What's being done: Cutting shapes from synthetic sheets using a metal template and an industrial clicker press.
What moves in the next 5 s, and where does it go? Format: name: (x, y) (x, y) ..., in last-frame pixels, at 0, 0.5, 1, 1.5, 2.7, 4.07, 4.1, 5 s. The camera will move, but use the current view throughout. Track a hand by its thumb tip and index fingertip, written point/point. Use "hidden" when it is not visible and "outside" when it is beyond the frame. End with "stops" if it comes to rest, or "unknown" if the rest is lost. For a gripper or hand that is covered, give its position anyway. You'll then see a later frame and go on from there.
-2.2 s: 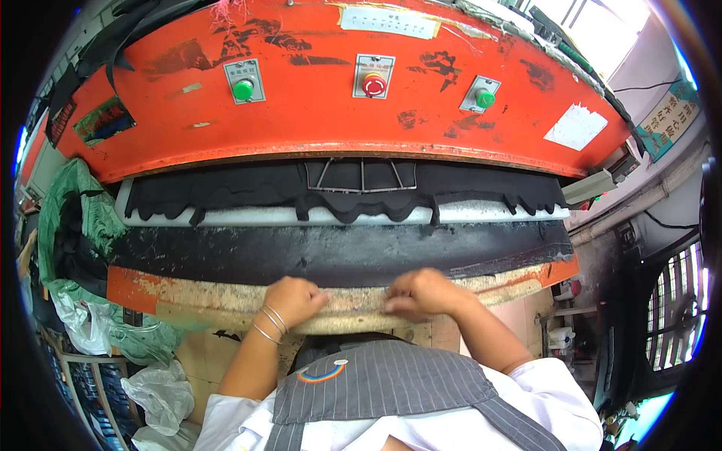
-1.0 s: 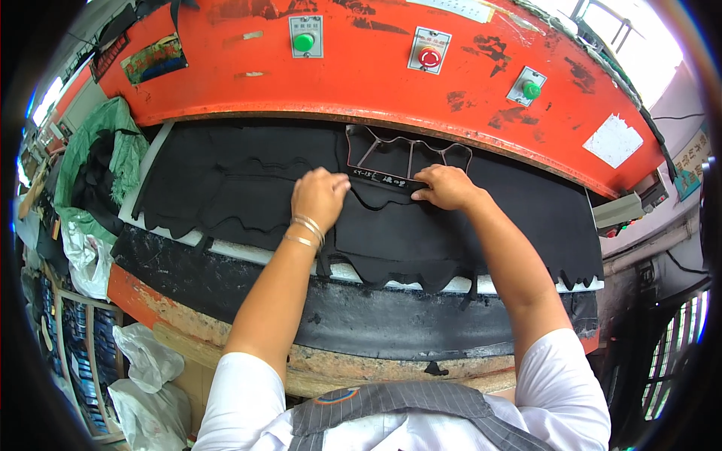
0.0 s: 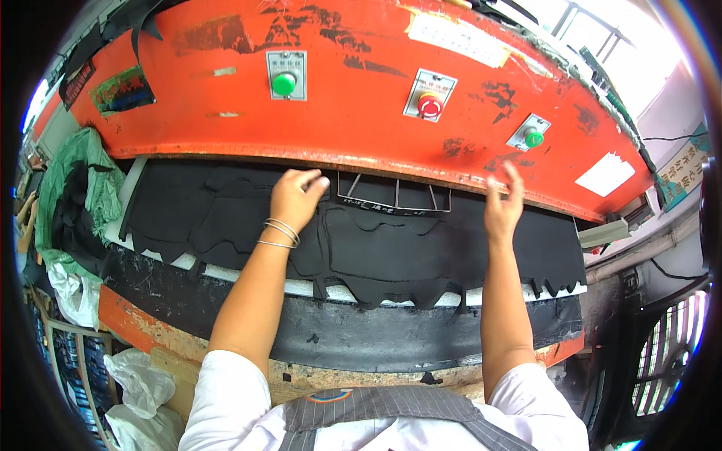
metal cutting die: (394, 195) hidden hidden hidden (378, 199) (512, 249) (510, 248) (506, 264)
sliding press table with wooden handle: (350, 330) (350, 330) (351, 312) (350, 291) (363, 348) stops
left hand: (324, 179)/(318, 173) (295, 123)/(282, 136) (371, 409)/(369, 396) (368, 392)/(361, 386) (344, 218)/(343, 216) (461, 290)/(454, 268) (462, 292)/(454, 269) (464, 307)/(452, 287)
right hand: (488, 179)/(505, 165) (524, 129)/(553, 126) (393, 423)/(395, 390) (397, 404)/(400, 385) (378, 215)/(384, 212) (525, 202)/(512, 221) (523, 207)/(509, 226) (528, 285)/(537, 255)

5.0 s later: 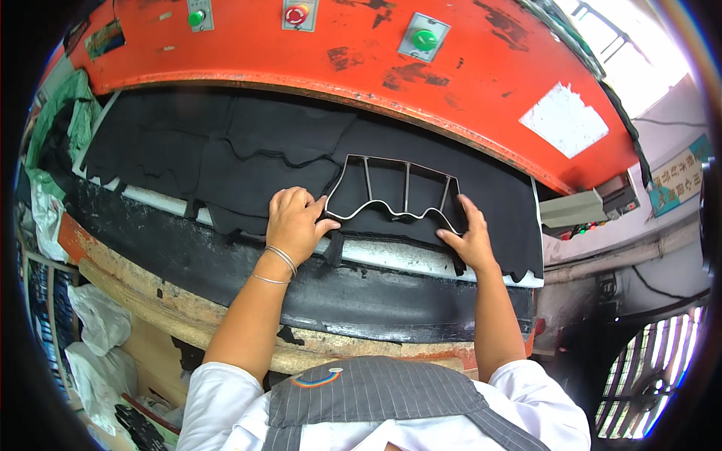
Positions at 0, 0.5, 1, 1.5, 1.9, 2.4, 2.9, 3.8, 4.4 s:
metal cutting die: (397, 189) (396, 193) (399, 159) (399, 159) (399, 159) (399, 159) (397, 185) (406, 144) (404, 145)
sliding press table with wooden handle: (310, 286) (310, 286) (310, 286) (310, 286) (298, 193) (325, 222) (322, 292) stops
left hand: (334, 225)/(323, 199) (337, 224)/(325, 198) (200, 87)/(189, 78) (165, 13)/(133, 15) (279, 253)/(278, 246) (299, 290)/(288, 285) (324, 207)/(321, 199) (362, 230)/(356, 204) (341, 157)/(337, 147)
right hand: (440, 233)/(458, 200) (447, 251)/(467, 213) (449, 196)/(472, 179) (421, 69)/(429, 76) (358, 292)/(372, 270) (358, 317)/(373, 295) (393, 227)/(400, 204) (405, 174)/(414, 167) (444, 192)/(463, 163)

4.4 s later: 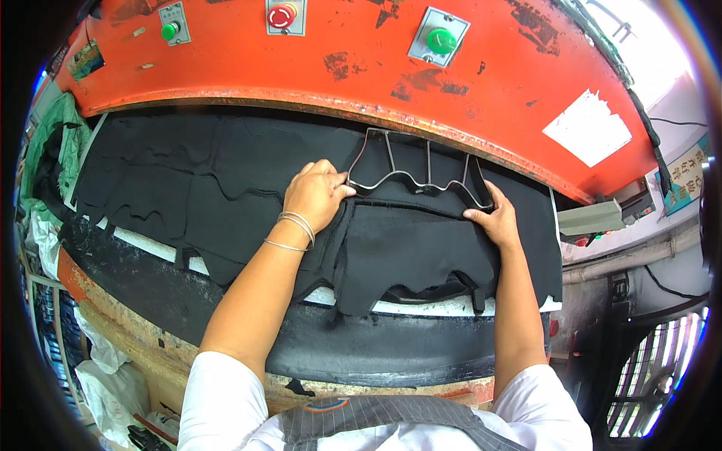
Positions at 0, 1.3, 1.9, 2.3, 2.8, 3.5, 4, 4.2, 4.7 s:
metal cutting die: (420, 169) hidden hidden hidden (419, 151) (417, 152) (416, 117) (439, 106) (511, 201)
sliding press table with wooden handle: (333, 344) (333, 344) (303, 291) (364, 305) (407, 268) stops
left hand: (350, 189)/(343, 177) (163, 70)/(132, 51) (378, 388)/(372, 377) (386, 372)/(372, 371) (365, 172)/(363, 159) (369, 184)/(362, 180) (397, 115)/(401, 99) (394, 158)/(393, 129) (468, 225)/(467, 213)
right hand: (464, 215)/(482, 180) (421, 65)/(436, 64) (404, 404)/(408, 366) (413, 390)/(418, 369) (459, 191)/(463, 184) (470, 158)/(479, 128) (427, 164)/(432, 154) (449, 162)/(446, 150) (514, 183)/(503, 191)

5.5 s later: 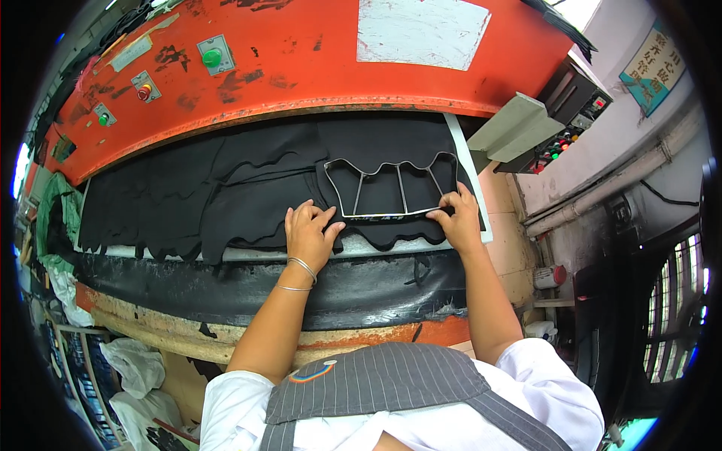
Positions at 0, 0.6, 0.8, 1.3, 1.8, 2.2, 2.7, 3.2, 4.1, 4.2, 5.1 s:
metal cutting die: (391, 188) (389, 185) (390, 168) (375, 124) (375, 124) (375, 124) (375, 124) (372, 195) (381, 149) stops
sliding press table with wooden handle: (316, 293) (316, 293) (316, 293) (316, 293) (316, 293) (293, 189) (285, 206) (297, 303) stops
left hand: (341, 224)/(333, 210) (337, 220)/(332, 208) (334, 205)/(329, 188) (96, 143)/(86, 149) (82, 125)/(76, 134) (246, 220)/(248, 216) (272, 250)/(257, 253) (339, 232)/(338, 222) (329, 180)/(323, 170) (333, 177)/(328, 166) (286, 161)/(270, 138)
right hand: (430, 213)/(444, 204) (435, 215)/(454, 185) (435, 199)/(455, 167) (224, 104)/(231, 69) (201, 74)/(202, 55) (287, 241)/(292, 215) (319, 279)/(322, 254) (397, 244)/(396, 221) (395, 183)/(395, 169) (396, 179)/(397, 166) (430, 151)/(447, 125)

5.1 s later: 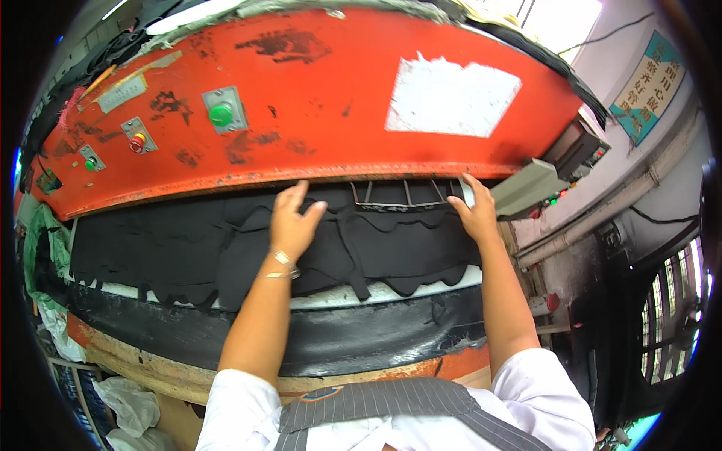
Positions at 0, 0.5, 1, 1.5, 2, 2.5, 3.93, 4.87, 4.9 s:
metal cutting die: (406, 195) hidden hidden hidden (394, 194) (403, 206) (483, 144) (454, 345) (454, 345)
sliding press table with wooden handle: (310, 338) (310, 338) (310, 338) (325, 273) (237, 383) stops
stack of black cut pieces: (408, 248) (408, 248) (408, 248) (408, 248) (408, 248) (408, 248) (408, 248) (451, 282) (448, 283)
left hand: (320, 207)/(303, 183) (81, 186)/(62, 176) (274, 325)/(275, 317) (326, 332)/(313, 331) (373, 227)/(371, 220) (377, 234)/(374, 231) (403, 205)/(391, 196) (415, 219)/(398, 202) (417, 218)/(401, 201)
right hand: (451, 199)/(466, 175) (203, 123)/(218, 110) (323, 315)/(322, 293) (354, 352)/(356, 330) (421, 214)/(426, 209) (419, 234)/(425, 233) (490, 218)/(489, 220) (434, 278)/(437, 246) (436, 279)/(438, 245)

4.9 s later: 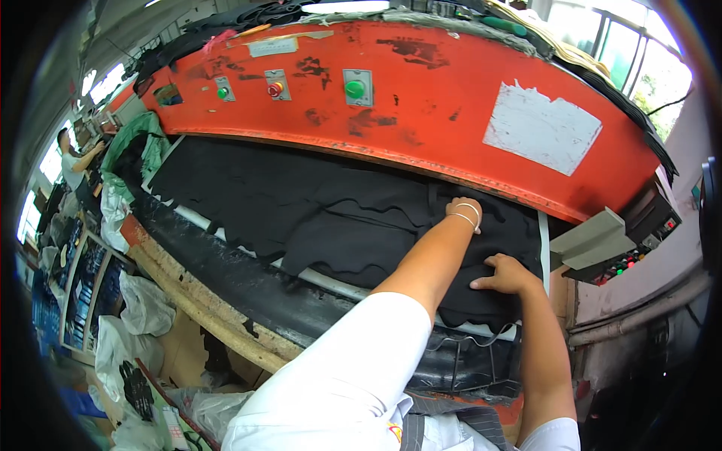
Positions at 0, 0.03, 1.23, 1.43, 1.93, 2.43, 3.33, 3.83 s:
stack of black cut pieces: (485, 228) (484, 228) (351, 165) (254, 222) (218, 218) (225, 238) (241, 270) (218, 254)
stack of black cut pieces: (485, 293) (482, 294) (469, 307) (462, 307) (570, 332) (199, 236) (246, 263) (222, 250)
left hand: (475, 233)/(466, 215) (477, 232)/(468, 214) (358, 172)/(366, 169) (235, 199)/(248, 196) (219, 206)/(229, 201) (220, 246)/(231, 235) (230, 292)/(237, 258) (211, 278)/(213, 256)
right hand: (472, 287)/(486, 262) (474, 288)/(487, 263) (479, 292)/(488, 256) (476, 293)/(482, 265) (597, 327)/(613, 304) (220, 269)/(218, 245) (356, 208)/(364, 205) (332, 201)/(362, 201)

